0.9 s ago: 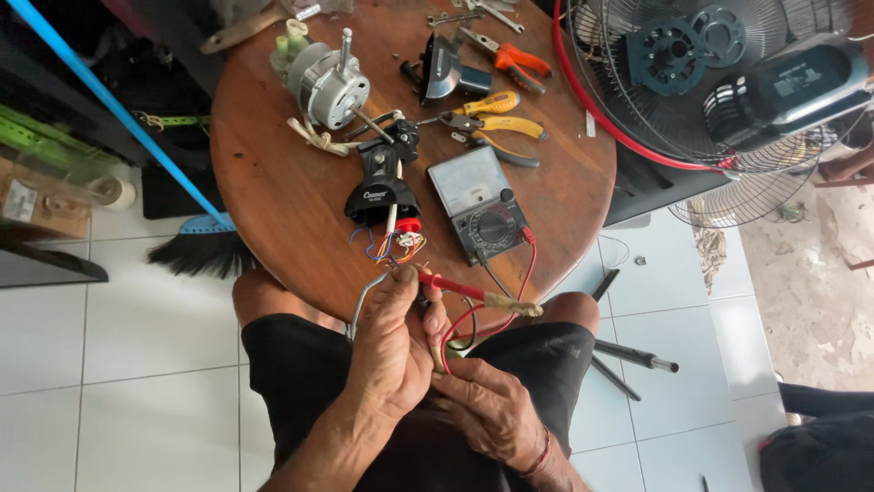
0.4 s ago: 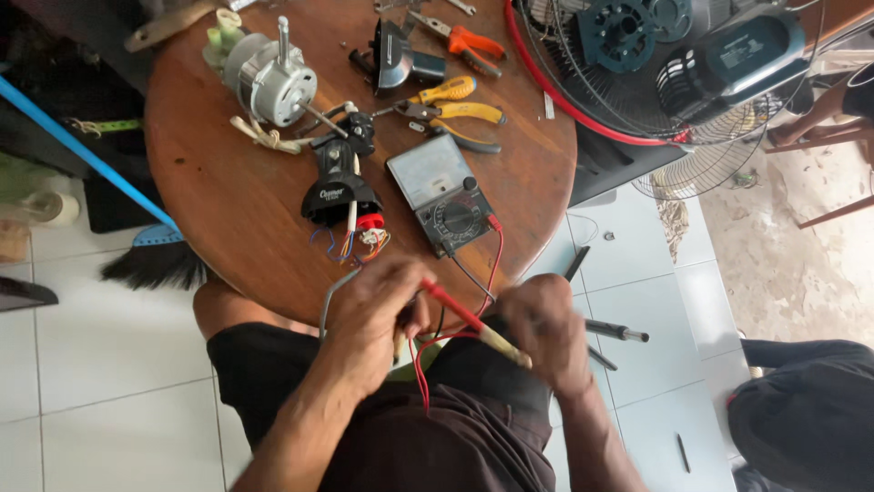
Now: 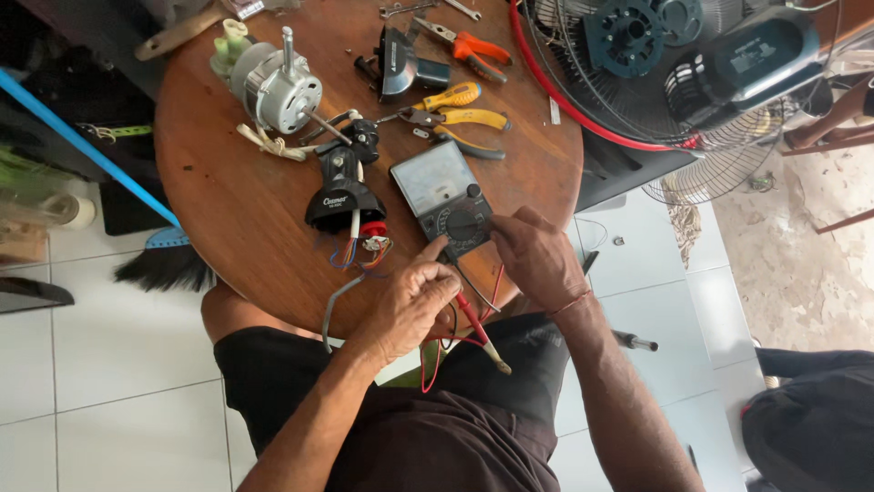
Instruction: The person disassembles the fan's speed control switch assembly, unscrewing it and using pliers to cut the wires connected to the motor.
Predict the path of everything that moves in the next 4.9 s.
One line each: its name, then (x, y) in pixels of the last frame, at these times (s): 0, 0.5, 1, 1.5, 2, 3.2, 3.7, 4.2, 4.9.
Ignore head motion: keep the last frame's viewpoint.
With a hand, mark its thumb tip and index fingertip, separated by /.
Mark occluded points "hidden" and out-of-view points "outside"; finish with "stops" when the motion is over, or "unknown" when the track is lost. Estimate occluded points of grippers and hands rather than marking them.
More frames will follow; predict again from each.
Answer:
black analog multimeter: (445, 200) (444, 196) (429, 199) (429, 202) (461, 212) (456, 217) (456, 217) (474, 217) (470, 223)
red test probe: (477, 325) (477, 328) (470, 326) (439, 352) (437, 354) (402, 355) (400, 353) (395, 357) (391, 366)
left hand: (458, 290)/(463, 299) (456, 294)/(461, 302) (452, 291)/(457, 299) (404, 321)/(411, 325) (390, 323)/(403, 326) (357, 330)/(369, 338) (358, 330)/(370, 337) (341, 329)/(357, 334) (333, 341)/(347, 343)
right hand: (494, 244)/(489, 233) (468, 265)/(463, 248) (450, 271)/(449, 257) (427, 281)/(438, 213) (514, 232)/(493, 231) (451, 290)/(465, 222) (437, 285)/(471, 216) (527, 233)/(490, 240) (503, 254)/(499, 226)

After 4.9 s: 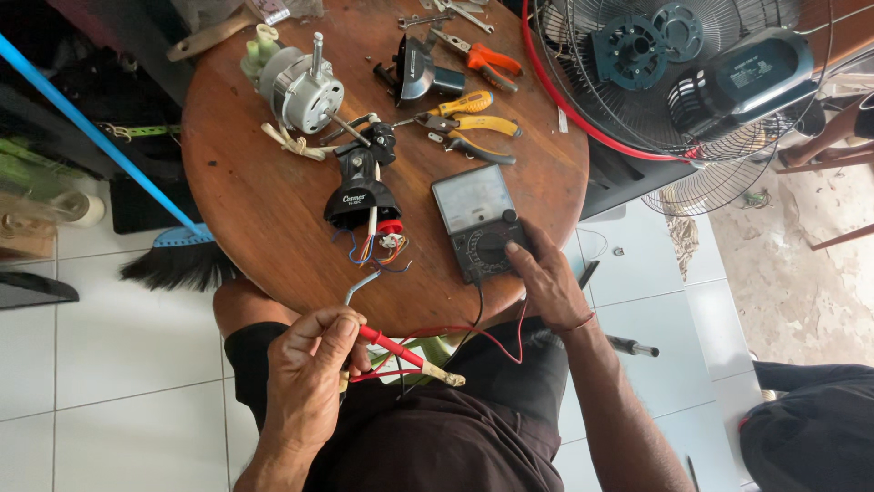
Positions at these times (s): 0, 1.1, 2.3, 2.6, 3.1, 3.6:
red test probe: (407, 355) (477, 341) (455, 348) (460, 349) (425, 378) (450, 370)
left hand: (352, 329)/(365, 333) (411, 329)/(424, 313) (432, 336)/(439, 337) (428, 342)/(429, 339) (393, 357)/(396, 355) (336, 253)/(322, 245)
right hand: (514, 252)/(510, 227) (479, 363)/(472, 335) (454, 366)/(445, 339) (461, 370)/(451, 350) (405, 401)/(410, 373) (431, 386)/(429, 358)

